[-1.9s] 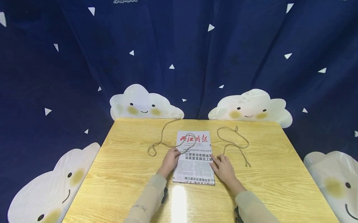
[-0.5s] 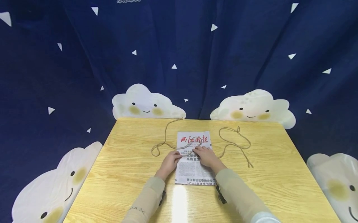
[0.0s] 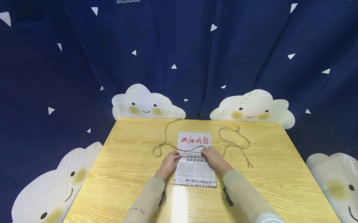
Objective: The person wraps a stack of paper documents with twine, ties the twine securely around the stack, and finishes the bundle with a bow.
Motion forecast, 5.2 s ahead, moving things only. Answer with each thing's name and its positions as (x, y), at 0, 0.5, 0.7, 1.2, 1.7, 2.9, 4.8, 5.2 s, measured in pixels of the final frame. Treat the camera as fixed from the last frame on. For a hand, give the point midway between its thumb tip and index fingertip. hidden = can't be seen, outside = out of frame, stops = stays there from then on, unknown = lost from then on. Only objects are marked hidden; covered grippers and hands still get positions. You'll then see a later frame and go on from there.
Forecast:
long brown twine: (201, 151) (208, 153) (211, 155) (215, 159) (216, 151) (226, 161) (233, 158) (236, 156)
right hand: (202, 155) (214, 152) (224, 150) (232, 152) (218, 147) (247, 148) (267, 157) (273, 147)

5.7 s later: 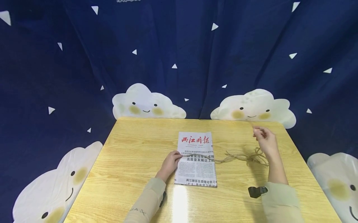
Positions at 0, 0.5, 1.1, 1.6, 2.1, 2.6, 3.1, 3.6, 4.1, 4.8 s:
long brown twine: (238, 157) (223, 154) (230, 152) (228, 152) (223, 153) (225, 151) (218, 151) (211, 154) stops
right hand: (254, 128) (214, 141) (210, 147) (202, 151) (195, 156) (209, 152) (203, 156) (215, 142) (233, 148) (238, 148)

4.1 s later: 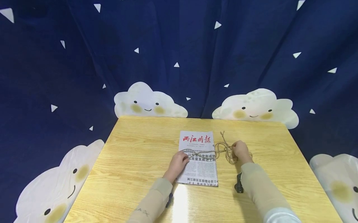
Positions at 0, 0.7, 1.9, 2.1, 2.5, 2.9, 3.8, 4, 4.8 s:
long brown twine: (214, 152) (214, 152) (212, 152) (211, 152) (211, 152) (210, 152) (200, 148) stops
left hand: (191, 159) (184, 158) (149, 156) (162, 151) (192, 154) (192, 156) (164, 153) (159, 153) (174, 149)
right hand: (235, 147) (240, 147) (266, 159) (260, 151) (235, 152) (232, 152) (250, 150) (254, 153) (227, 151)

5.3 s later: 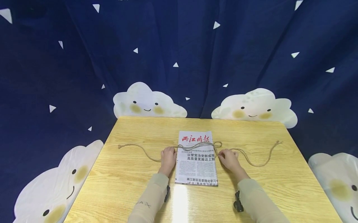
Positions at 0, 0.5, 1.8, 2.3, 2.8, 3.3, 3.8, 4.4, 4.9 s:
left hand: (177, 153) (177, 150) (174, 152) (174, 152) (165, 154) (172, 152) (176, 153) (165, 157) (161, 156)
right hand: (220, 156) (227, 151) (223, 150) (227, 149) (236, 149) (234, 150) (223, 148) (233, 147) (236, 150)

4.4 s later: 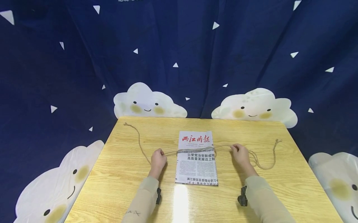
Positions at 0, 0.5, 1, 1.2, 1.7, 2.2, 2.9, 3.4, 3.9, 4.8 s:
left hand: (165, 157) (161, 156) (176, 155) (180, 157) (190, 174) (189, 176) (182, 159) (182, 153) (179, 153) (176, 159)
right hand: (233, 146) (236, 150) (231, 147) (227, 143) (214, 145) (213, 149) (217, 160) (212, 169) (221, 157) (224, 157)

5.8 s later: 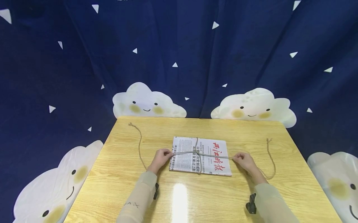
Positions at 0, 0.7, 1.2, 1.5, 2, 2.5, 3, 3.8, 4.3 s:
stack of folded newspapers: (200, 155) (201, 157) (202, 157) (202, 157) (202, 158) (204, 158) (204, 158) (205, 150) (206, 146)
long brown twine: (197, 153) (198, 154) (198, 154) (199, 154) (199, 155) (200, 154) (200, 155) (201, 149) (201, 146)
left hand: (175, 154) (173, 156) (173, 156) (173, 156) (175, 156) (177, 154) (177, 154) (175, 148) (174, 143)
right hand: (235, 158) (235, 159) (235, 159) (233, 160) (232, 159) (230, 159) (231, 157) (237, 150) (238, 144)

